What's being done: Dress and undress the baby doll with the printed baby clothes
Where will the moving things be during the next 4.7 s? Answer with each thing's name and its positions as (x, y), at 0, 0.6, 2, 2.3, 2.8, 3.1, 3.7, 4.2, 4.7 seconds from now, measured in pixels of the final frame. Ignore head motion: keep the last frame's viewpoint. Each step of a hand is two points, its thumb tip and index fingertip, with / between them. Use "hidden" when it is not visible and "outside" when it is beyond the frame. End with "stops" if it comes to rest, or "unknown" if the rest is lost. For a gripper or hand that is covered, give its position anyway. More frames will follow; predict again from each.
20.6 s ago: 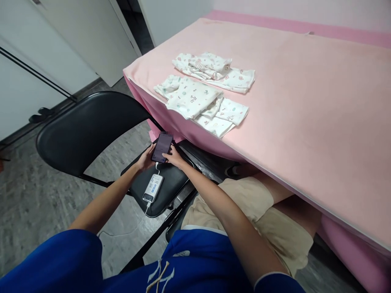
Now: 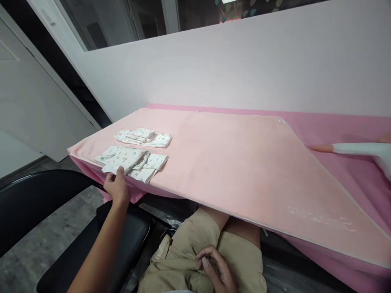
white printed baby shirt: (124, 160) (132, 152) (244, 180) (228, 175) (226, 177) (225, 169) (228, 155) (228, 156) (235, 161)
left hand: (121, 168)/(118, 176) (127, 120)/(121, 135) (225, 134)/(217, 139) (208, 136)/(203, 135) (205, 137)/(199, 138) (201, 132)/(197, 131) (219, 144)/(212, 145) (242, 142)/(234, 143) (255, 135)/(255, 137)
right hand: (204, 257)/(197, 259) (181, 211)/(186, 189) unknown

